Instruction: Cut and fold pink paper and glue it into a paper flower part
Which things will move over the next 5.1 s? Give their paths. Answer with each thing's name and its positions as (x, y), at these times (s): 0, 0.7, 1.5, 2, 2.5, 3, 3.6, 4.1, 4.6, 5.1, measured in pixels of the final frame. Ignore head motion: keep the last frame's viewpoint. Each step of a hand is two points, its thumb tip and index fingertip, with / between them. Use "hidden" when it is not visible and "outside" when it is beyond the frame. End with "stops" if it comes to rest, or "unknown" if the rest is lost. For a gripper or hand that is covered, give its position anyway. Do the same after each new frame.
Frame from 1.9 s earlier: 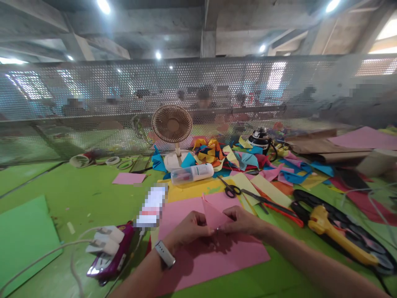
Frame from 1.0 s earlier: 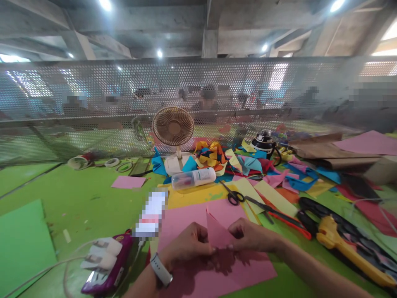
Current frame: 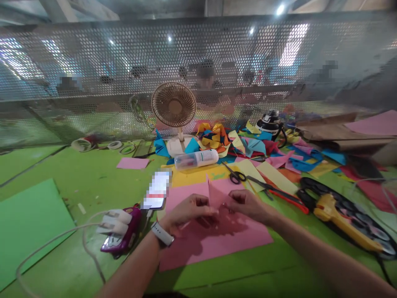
folded pink paper: (216, 207) (214, 213) (200, 201) (199, 203) (199, 203) (200, 202) (197, 199) (194, 197) (198, 199) (201, 198)
black scissors: (233, 174) (233, 174) (232, 173) (234, 170) (234, 176) (234, 181) (233, 203) (233, 207) (237, 213) (235, 213)
left hand: (216, 208)/(217, 214) (217, 209)/(212, 206) (197, 197)/(196, 204) (197, 198)/(197, 201) unknown
right hand: (225, 205)/(229, 210) (225, 201)/(230, 209) (233, 177)/(239, 177) (238, 176)/(243, 180) (236, 183)/(238, 183) (235, 185)/(236, 187) (233, 211)/(238, 212) (236, 219)/(241, 218) (240, 228)/(247, 226) (237, 225)/(245, 225)

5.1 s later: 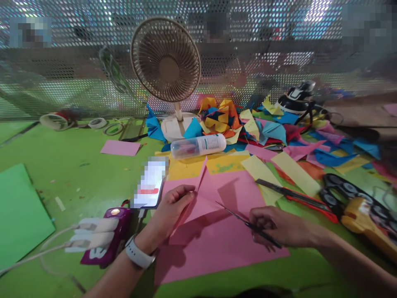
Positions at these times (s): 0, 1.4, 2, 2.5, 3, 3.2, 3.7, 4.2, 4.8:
folded pink paper: (203, 199) (204, 203) (205, 203) (205, 203) (207, 206) (208, 206) (210, 209) (212, 212) (212, 213)
left hand: (197, 194)/(197, 190) (200, 195)/(200, 192) (200, 196)/(200, 193) (200, 196)/(200, 193) (204, 199)/(204, 195) (204, 199)/(204, 195) (206, 202)/(207, 199) (209, 204)/(209, 201) (210, 205)/(210, 202)

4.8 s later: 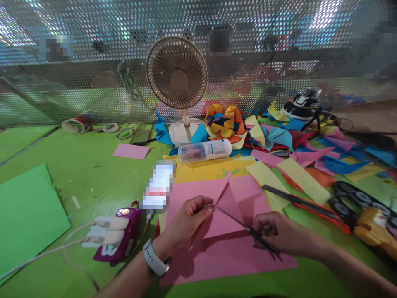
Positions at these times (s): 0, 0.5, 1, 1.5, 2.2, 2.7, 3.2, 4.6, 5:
folded pink paper: (218, 216) (218, 217) (216, 216) (212, 225) (220, 242) (218, 235) stops
black scissors: (248, 229) (248, 229) (256, 227) (264, 219) (274, 209) stops
left hand: (216, 208)/(216, 205) (216, 209)/(217, 206) (214, 207)/(214, 204) (209, 214)/(211, 204) (220, 231)/(222, 223) (213, 226)/(219, 222) (211, 228)/(218, 222) (216, 258)/(220, 242) (226, 271)/(226, 239)
right hand: (252, 249)/(260, 242) (253, 247)/(260, 241) (260, 239)/(267, 237) unknown

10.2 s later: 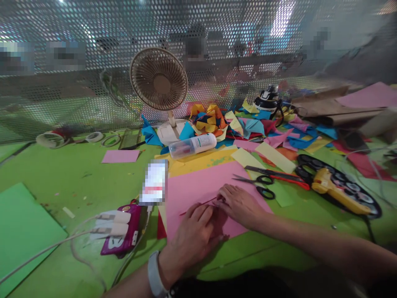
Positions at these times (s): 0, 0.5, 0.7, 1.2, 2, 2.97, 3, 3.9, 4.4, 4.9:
folded pink paper: (216, 210) (217, 209) (217, 208) (219, 207) (221, 207) (212, 209) (212, 209) (208, 210) stops
left hand: (226, 238)/(220, 217) (225, 237)/(222, 216) (226, 238)/(221, 217) (226, 239)/(222, 217) (224, 210)/(217, 226) (199, 205)/(201, 201) (199, 204)/(202, 202) (203, 211)/(208, 203) (243, 221)/(234, 190) (291, 262)/(277, 210)
right hand: (218, 202)/(221, 200) (222, 205)/(229, 205) (219, 209)/(229, 210) (229, 206)/(238, 207) (224, 213)/(235, 212) (223, 212)/(235, 211) (223, 212)/(235, 212) (214, 208)/(211, 208) unknown

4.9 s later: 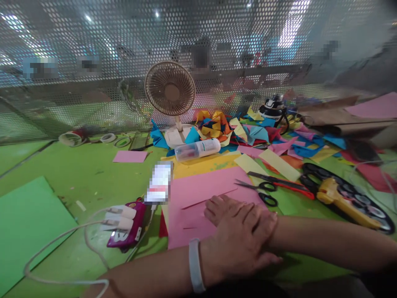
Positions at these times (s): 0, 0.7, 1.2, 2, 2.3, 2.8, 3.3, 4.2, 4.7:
left hand: (289, 268)/(276, 216) (288, 266)/(279, 220) (282, 296)/(286, 281) (205, 216)/(212, 214) (205, 211)/(208, 212) (204, 207)/(207, 207) (204, 217)/(213, 210) (203, 216)/(212, 207) (203, 223)/(211, 212)

